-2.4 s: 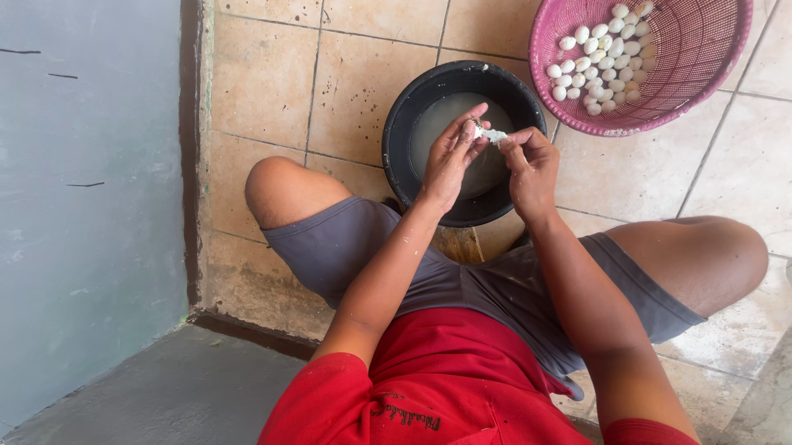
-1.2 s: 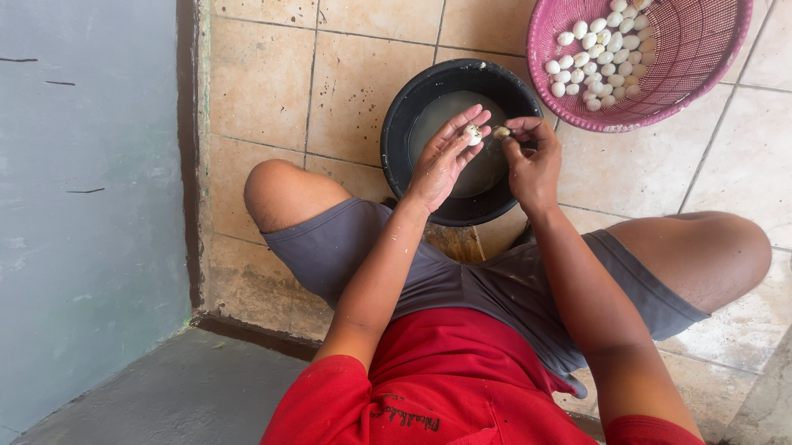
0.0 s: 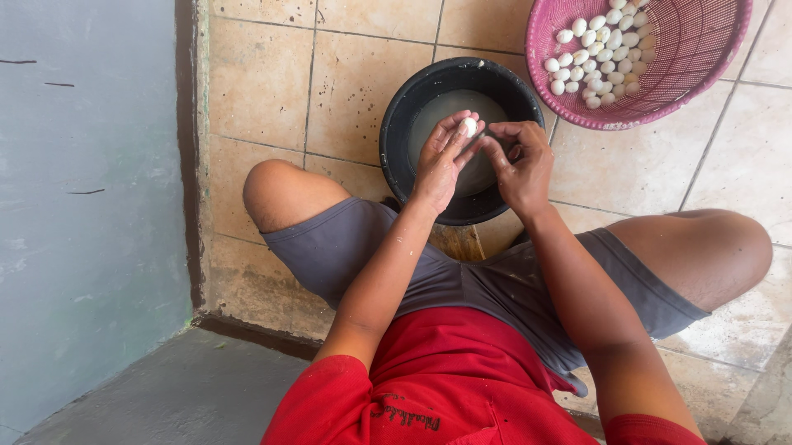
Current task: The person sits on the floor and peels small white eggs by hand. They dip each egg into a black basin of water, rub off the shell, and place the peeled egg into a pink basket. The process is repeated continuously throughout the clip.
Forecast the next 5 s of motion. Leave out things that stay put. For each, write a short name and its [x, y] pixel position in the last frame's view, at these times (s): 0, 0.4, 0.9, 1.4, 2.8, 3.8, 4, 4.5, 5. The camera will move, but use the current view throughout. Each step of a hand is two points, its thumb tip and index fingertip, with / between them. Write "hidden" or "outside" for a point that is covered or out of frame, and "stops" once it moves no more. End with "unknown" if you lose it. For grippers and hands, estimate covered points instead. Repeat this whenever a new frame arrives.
small quail egg: [468, 127] [469, 130] [525, 106] [589, 80] hidden hidden hidden hidden hidden
small quail egg: hidden hidden hidden hidden hidden [459, 190] [465, 150] [468, 132] [473, 137]
left hand: [462, 129]/[468, 117] [456, 133]/[472, 122] [440, 178]/[441, 175] [563, 85]/[571, 61] [453, 200]/[462, 186] [461, 192]/[465, 185] [458, 153]/[465, 143] [461, 135]/[468, 122] [467, 139]/[473, 128]
right hand: [486, 142]/[496, 130] [501, 131]/[504, 137] [481, 169]/[476, 165] [477, 188]/[481, 176] [473, 192]/[475, 192] [472, 191]/[480, 187] [475, 161]/[474, 148] [473, 141]/[477, 131] [486, 133]/[488, 134]

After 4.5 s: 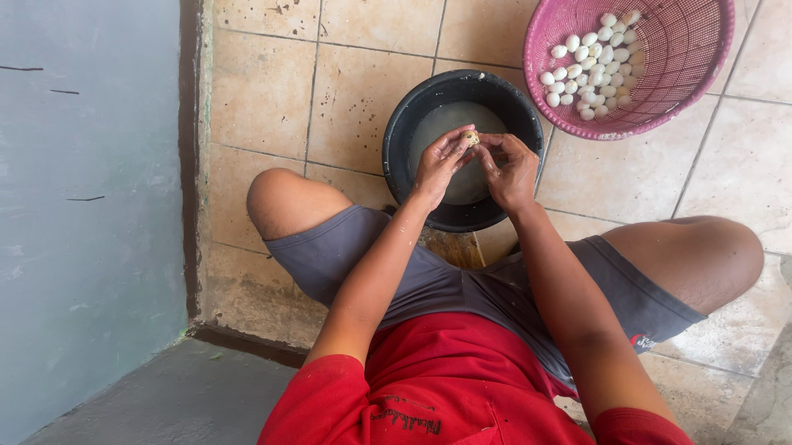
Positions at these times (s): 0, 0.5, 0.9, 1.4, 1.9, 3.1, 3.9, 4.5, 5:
left hand: [464, 142]/[471, 129] [470, 146]/[475, 135] [472, 146]/[479, 132] [469, 138]/[474, 120] [461, 141]/[463, 122] [466, 144]/[474, 134] [450, 133]/[459, 114] [471, 153]/[467, 121] [471, 143]/[478, 124]
right hand: [477, 147]/[481, 138] [489, 140]/[492, 141] [484, 145]/[489, 144] [493, 133]/[491, 138] [484, 145]/[487, 135] [474, 148]/[480, 139] [497, 135]/[490, 138] [476, 151]/[478, 144] [483, 145]/[481, 148]

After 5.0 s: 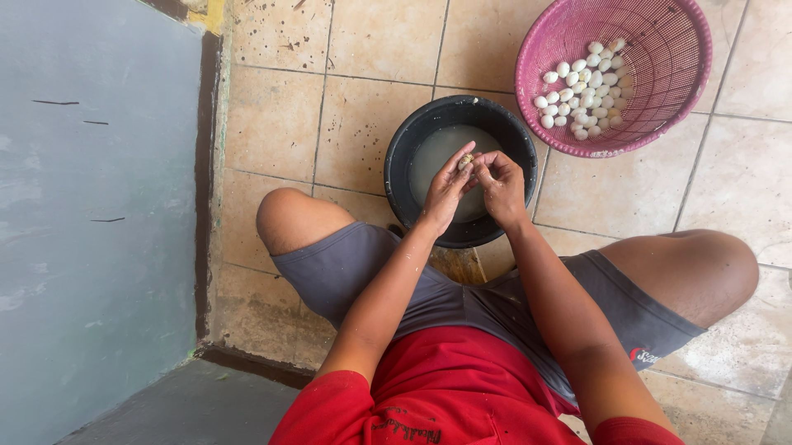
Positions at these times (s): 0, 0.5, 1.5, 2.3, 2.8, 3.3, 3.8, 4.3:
small quail egg: [467, 162] [461, 170] [457, 178] [460, 185] [465, 189] [465, 176] [471, 179] [457, 171]
left hand: [465, 164]/[472, 146] [456, 164]/[468, 157] [450, 163]/[467, 165] [459, 182]/[464, 175] [471, 184]/[469, 183] [465, 174]/[467, 170] [462, 174]/[473, 167] [449, 168]/[456, 158]
right hand: [477, 165]/[475, 169] [472, 170]/[475, 161] [466, 179]/[468, 178] [515, 101]/[542, 53] [469, 167]/[469, 149] [472, 178]/[473, 173] [476, 175]/[476, 175] [494, 166]/[492, 163]

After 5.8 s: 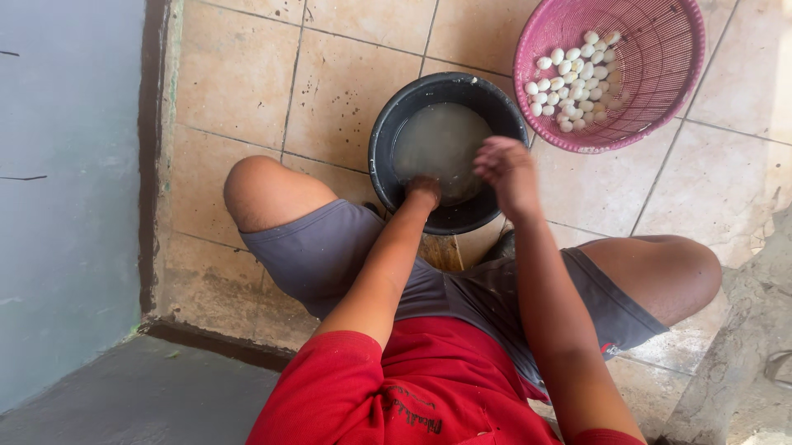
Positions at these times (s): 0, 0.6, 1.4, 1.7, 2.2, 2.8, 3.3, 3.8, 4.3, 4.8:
small quail egg: hidden hidden [445, 182] [455, 177] [478, 165] [473, 151] [474, 153] [478, 157] [475, 156] [476, 147]
left hand: [440, 199]/[435, 182] [427, 204]/[433, 201] [441, 184]/[442, 178] [465, 167]/[472, 171] [475, 163]/[480, 156] [474, 154]/[473, 145] [473, 154]/[475, 148] [477, 159]/[484, 149] [480, 154]/[493, 144] [471, 149]/[474, 134]
right hand: [505, 147]/[492, 142] [450, 208]/[454, 204] [448, 194]/[446, 180] [468, 179]/[461, 163] [488, 177]/[478, 154] [481, 165]/[488, 162] [486, 162]/[490, 159] [488, 162]/[490, 159] [493, 156]/[487, 158] [481, 159]/[491, 148]

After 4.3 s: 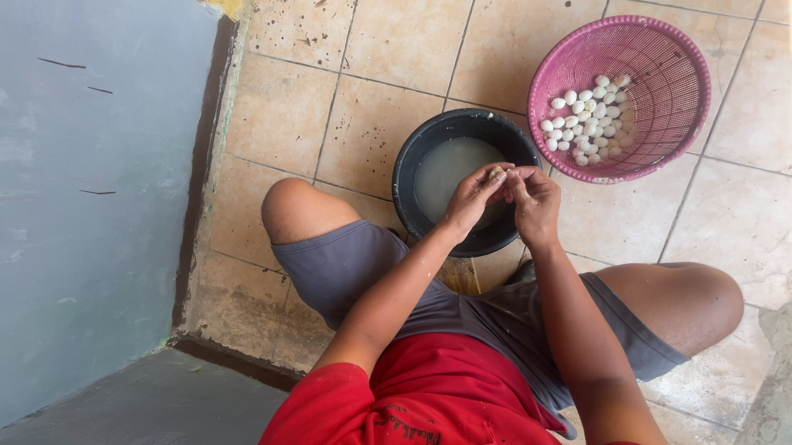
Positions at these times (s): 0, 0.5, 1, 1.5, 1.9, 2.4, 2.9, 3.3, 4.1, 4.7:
small quail egg: [495, 174] [495, 165] [499, 169] [493, 173] [488, 167] [500, 172] [485, 162] [515, 186] hidden hidden
left hand: [500, 173]/[512, 165] [491, 167]/[494, 154] [489, 165]/[504, 151] [489, 168]/[497, 153] [493, 175]/[496, 147] [493, 174]/[502, 158] [484, 161]/[497, 151] [510, 186]/[503, 155] [456, 229]/[459, 225] [453, 229]/[464, 230]
right hand: [511, 174]/[506, 176] [500, 175]/[510, 164] [510, 175]/[510, 177] [526, 168]/[526, 171] [503, 177]/[509, 165] [512, 173]/[512, 175] [521, 172]/[518, 174] [538, 166]/[510, 165] [488, 208]/[487, 198] [484, 212]/[484, 213]

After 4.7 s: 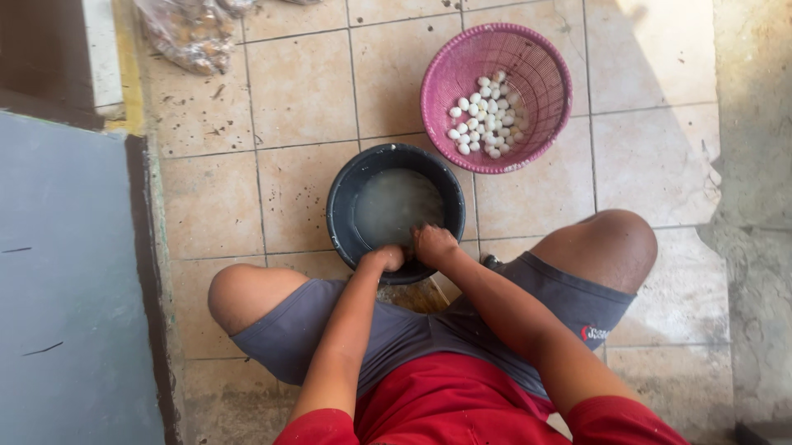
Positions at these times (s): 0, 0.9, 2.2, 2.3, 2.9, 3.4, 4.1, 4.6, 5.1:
small quail egg: hidden [407, 223] [409, 204] [411, 204] [410, 205] [410, 210] [401, 204] [412, 207] [410, 208]
left hand: [401, 262]/[413, 260] [400, 215]/[417, 215] [407, 207]/[410, 200] [406, 207]/[411, 200] [406, 209]/[412, 200] [403, 211]/[411, 196] [396, 205]/[402, 184] [409, 210]/[413, 188] [405, 209]/[406, 187]
right hand: [417, 239]/[419, 239] [407, 232]/[408, 213] [414, 209]/[419, 207] [414, 205]/[420, 205] [413, 206]/[416, 203] [415, 207]/[417, 208] [407, 209]/[407, 200] [420, 200]/[422, 204] [416, 200]/[419, 201]

